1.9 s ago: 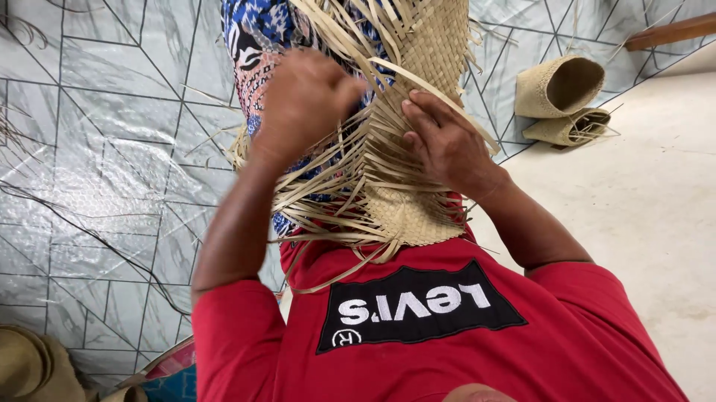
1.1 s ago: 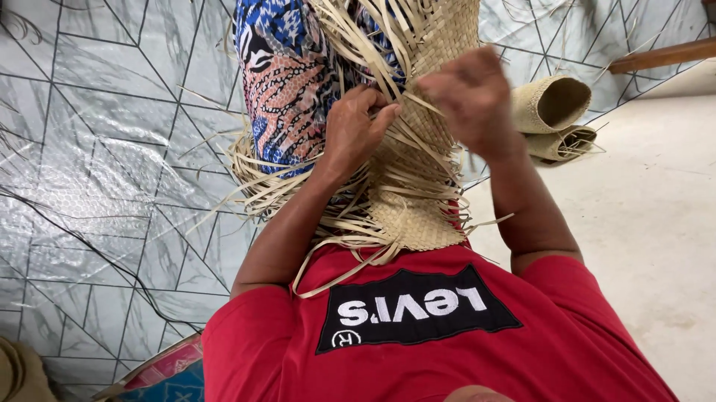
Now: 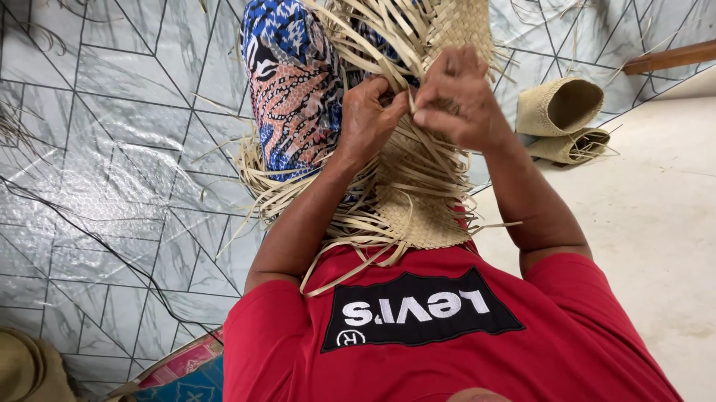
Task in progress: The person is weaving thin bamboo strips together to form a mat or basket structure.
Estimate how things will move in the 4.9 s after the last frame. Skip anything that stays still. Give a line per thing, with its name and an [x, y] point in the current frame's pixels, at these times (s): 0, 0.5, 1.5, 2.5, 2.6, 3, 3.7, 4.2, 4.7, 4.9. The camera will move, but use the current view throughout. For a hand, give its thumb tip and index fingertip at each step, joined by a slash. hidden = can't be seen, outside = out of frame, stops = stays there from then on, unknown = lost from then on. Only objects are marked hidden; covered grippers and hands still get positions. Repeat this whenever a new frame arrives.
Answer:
left hand: [409, 95]/[403, 95] [405, 94]/[399, 87] [32, 273]/[70, 272] [390, 103]/[383, 105] [385, 105]/[379, 105] [382, 108]/[381, 105] stops
right hand: [416, 111]/[422, 114] [334, 329]/[321, 330] [414, 79]/[415, 77] [412, 78]/[425, 65] [414, 78]/[423, 66] [423, 73]/[430, 60] [416, 85]/[427, 61] [415, 82]/[427, 57] [399, 94]/[425, 57] [395, 99]/[424, 55]

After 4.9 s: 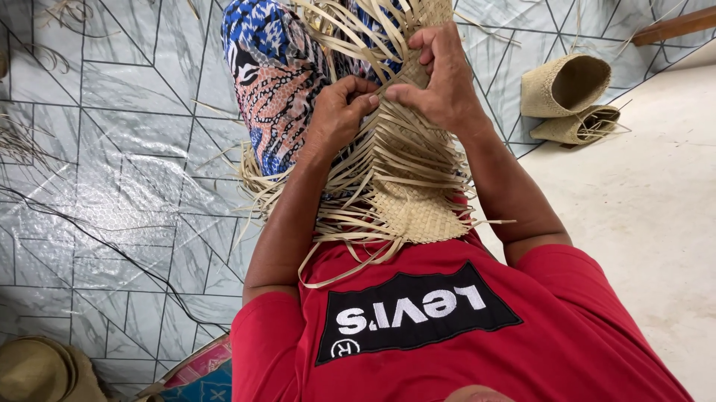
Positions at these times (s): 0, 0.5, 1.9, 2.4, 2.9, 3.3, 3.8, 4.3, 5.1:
left hand: [375, 100]/[374, 95] [372, 95]/[370, 98] [375, 91]/[374, 76] [370, 84]/[376, 88] [373, 82]/[368, 91] [377, 86]/[377, 92] [387, 86]/[382, 88] [377, 86]/[376, 91] [372, 84]/[373, 84]
right hand: [385, 94]/[411, 45] [402, 82]/[410, 56] [364, 73]/[372, 68] [391, 104]/[397, 99] [448, 125]/[451, 123] [414, 90]/[421, 102] [391, 67]/[399, 82] [384, 63]/[392, 60] [366, 57]/[378, 62]

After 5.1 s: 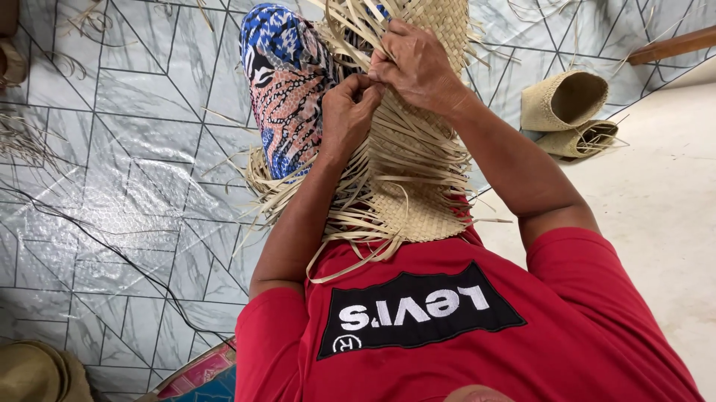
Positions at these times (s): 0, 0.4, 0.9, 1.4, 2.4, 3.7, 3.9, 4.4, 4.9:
left hand: [378, 91]/[379, 91] [386, 88]/[377, 97] [387, 87]/[385, 92] [383, 79]/[384, 81] [386, 85]/[386, 90] [393, 91]/[384, 92] [389, 89]/[388, 86] [397, 80]/[387, 90] [385, 74]/[385, 79]
right hand: [373, 65]/[384, 71] [370, 64]/[383, 68] [406, 74]/[420, 77] [449, 119]/[455, 105] [392, 73]/[398, 85] [384, 67]/[397, 65] [408, 87]/[419, 85] [483, 51]/[508, 3] [409, 112]/[419, 82]

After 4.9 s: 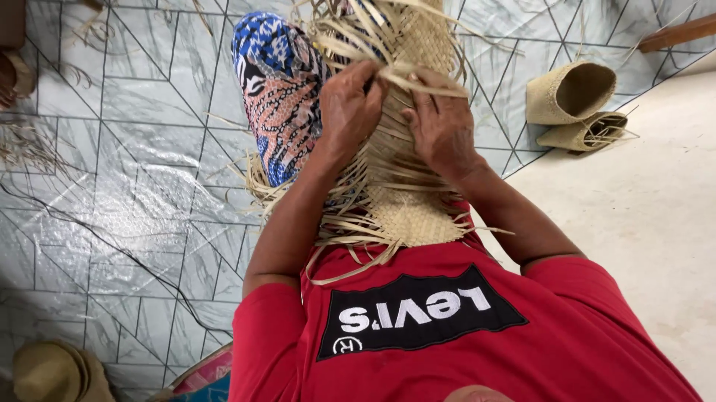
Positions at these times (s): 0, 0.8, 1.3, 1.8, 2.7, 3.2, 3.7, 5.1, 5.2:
left hand: [378, 72]/[378, 77] [129, 6]/outside [369, 107]/[361, 115] [372, 99]/[365, 104] [379, 91]/[372, 99] [377, 80]/[373, 97] [387, 72]/[376, 93] [388, 88]/[387, 88] [389, 80]/[386, 87]
right hand: [403, 109]/[411, 78] [414, 104]/[414, 78] [377, 86]/[376, 88] [397, 75]/[387, 70] [478, 64]/[487, 74] [514, 62]/[515, 60] [383, 58]/[388, 56] [381, 99]/[385, 94] [366, 132]/[379, 124]

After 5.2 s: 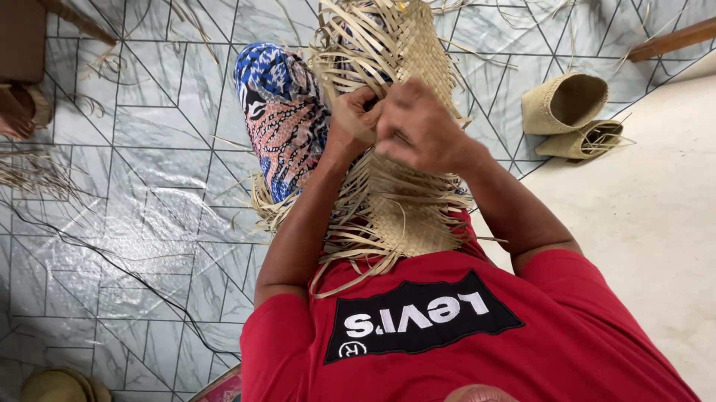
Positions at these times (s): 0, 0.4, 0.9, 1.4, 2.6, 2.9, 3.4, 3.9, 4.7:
partly woven bamboo strip mat: [405, 159] [425, 141] [421, 147] [418, 143] [412, 146] stops
left hand: [394, 99]/[391, 105] [401, 92]/[397, 105] [397, 108]/[388, 107] [368, 134]/[364, 107] [166, 292]/[162, 276] [249, 157]/[247, 145] [379, 106]/[369, 103] [378, 109]/[377, 103] [377, 109]/[377, 105]
right hand: [374, 147]/[385, 140] [339, 208]/[343, 205] [396, 130]/[399, 133] [410, 75]/[423, 74] [411, 75]/[421, 71] [408, 75]/[418, 72] [406, 81]/[417, 85] [390, 71]/[390, 74] [378, 73]/[383, 69]

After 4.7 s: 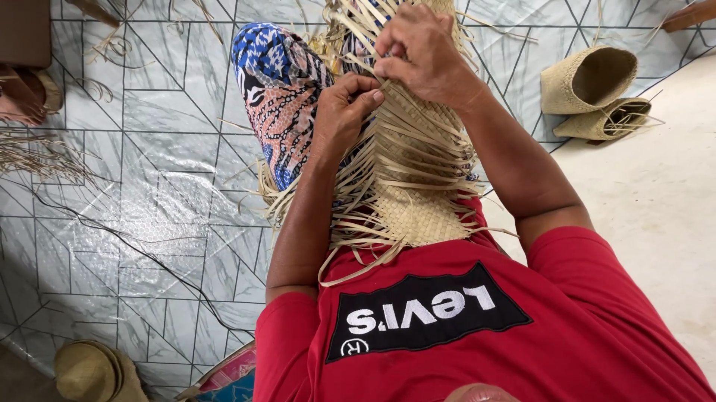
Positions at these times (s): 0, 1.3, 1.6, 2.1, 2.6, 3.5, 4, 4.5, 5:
partly woven bamboo strip mat: [414, 138] [420, 135] [416, 132] [414, 133] [412, 135] [409, 126] [409, 122] [405, 126] [407, 131]
left hand: [380, 97]/[379, 92] [374, 88]/[376, 91] [373, 96]/[374, 99] [376, 93]/[379, 91] [383, 91]/[385, 91] [382, 79]/[381, 82] [382, 75]/[383, 76] [376, 71]/[377, 76] [379, 72]/[377, 80]
right hand: [379, 59]/[385, 53] [426, 91]/[434, 64] [420, 80]/[423, 71] [411, 81]/[400, 82] [410, 84]/[396, 86] [391, 60]/[387, 65] [375, 68]/[380, 61] [371, 69]/[364, 60] [392, 101]/[393, 67]

